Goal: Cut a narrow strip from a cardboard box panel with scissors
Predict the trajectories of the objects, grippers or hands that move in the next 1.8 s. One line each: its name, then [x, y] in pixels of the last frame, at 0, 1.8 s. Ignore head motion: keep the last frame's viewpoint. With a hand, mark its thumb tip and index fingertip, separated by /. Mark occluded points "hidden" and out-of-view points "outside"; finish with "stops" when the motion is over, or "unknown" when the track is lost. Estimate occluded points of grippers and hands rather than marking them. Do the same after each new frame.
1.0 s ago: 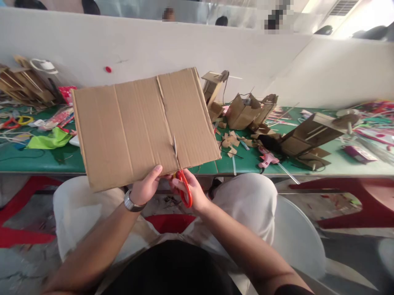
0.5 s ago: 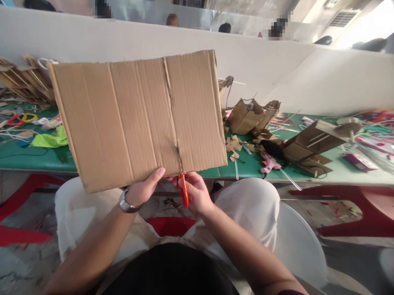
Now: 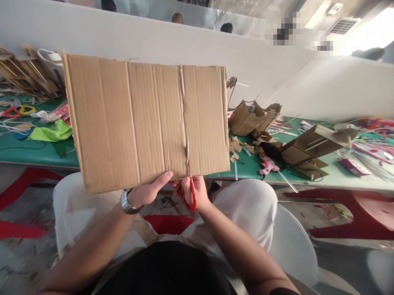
left hand: [171, 173]/[175, 177] [165, 168]/[167, 184]
right hand: [183, 178]/[172, 186] [180, 175]/[179, 183]

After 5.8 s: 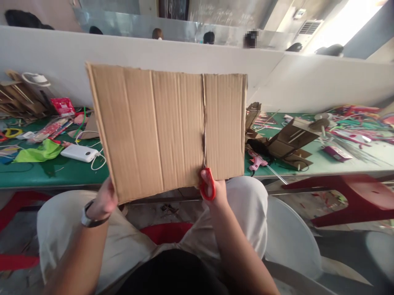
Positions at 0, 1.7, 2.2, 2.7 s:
red-handled scissors: [206, 173] [190, 184] stops
large cardboard panel: [167, 133] [136, 147] hidden hidden
left hand: [110, 202]/[129, 167] [96, 161]/[96, 157] unknown
right hand: [199, 171]/[203, 171] [189, 185]/[181, 184] [185, 184]/[187, 179] [183, 184]/[189, 179]

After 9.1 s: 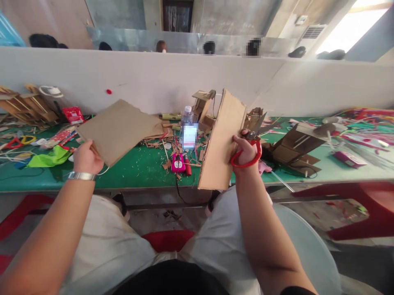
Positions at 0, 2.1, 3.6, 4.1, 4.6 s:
red-handled scissors: [252, 145] [191, 182] [178, 182] [180, 175] hidden
large cardboard panel: [118, 130] [154, 118] stops
narrow cardboard strip: [222, 141] [181, 204] [148, 143] [152, 153] [157, 159]
left hand: [94, 139]/[95, 139] [164, 195]/[169, 193] [153, 169]/[154, 161] [154, 159]/[154, 159] [155, 157]/[153, 159]
right hand: [235, 138]/[244, 134] [185, 185]/[179, 183] [166, 175]/[169, 183] [166, 180]/[164, 172] unknown

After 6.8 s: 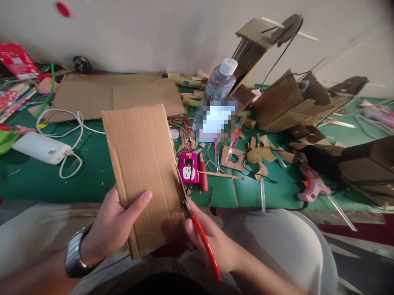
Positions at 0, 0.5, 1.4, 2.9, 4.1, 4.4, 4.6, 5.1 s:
red-handled scissors: [193, 220] [193, 219] [195, 220] [197, 217] [208, 213] [204, 212] [202, 212] [201, 214]
narrow cardboard strip: [147, 179] [147, 181] [149, 183] [153, 186] [171, 181] [169, 181] stops
left hand: [157, 192]/[147, 169] [158, 192]/[146, 167] [156, 189]/[147, 168] [160, 198]/[159, 178] [168, 221]/[155, 190] [164, 217]/[153, 183] [163, 220]/[153, 182] [161, 220]/[151, 182]
right hand: [185, 219]/[168, 209] [184, 220]/[173, 220] [186, 231]/[169, 214] [183, 217]/[177, 220] [188, 207]/[183, 204] [183, 209]/[182, 208] [182, 208]/[183, 209] [181, 209]/[185, 214]

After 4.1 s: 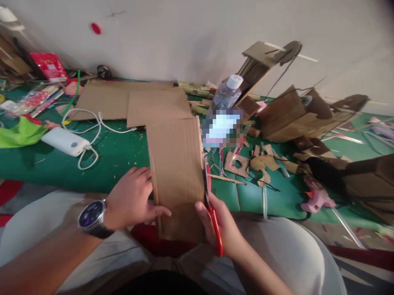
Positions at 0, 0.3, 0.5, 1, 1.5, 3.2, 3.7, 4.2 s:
narrow cardboard strip: [178, 179] [176, 179] [175, 180] [174, 180] [174, 180] [172, 199] [173, 201] [173, 204]
left hand: [174, 214]/[162, 187] [169, 211]/[160, 180] [168, 214]/[160, 179] [166, 214]/[158, 179] [165, 214]/[155, 182] [165, 196]/[149, 213] unknown
right hand: [193, 202]/[187, 201] [188, 203]/[187, 204] [187, 203]/[187, 206] [186, 204]/[189, 210] [184, 205]/[188, 207] [195, 209]/[190, 211] [192, 206]/[190, 213] [197, 206]/[195, 212]

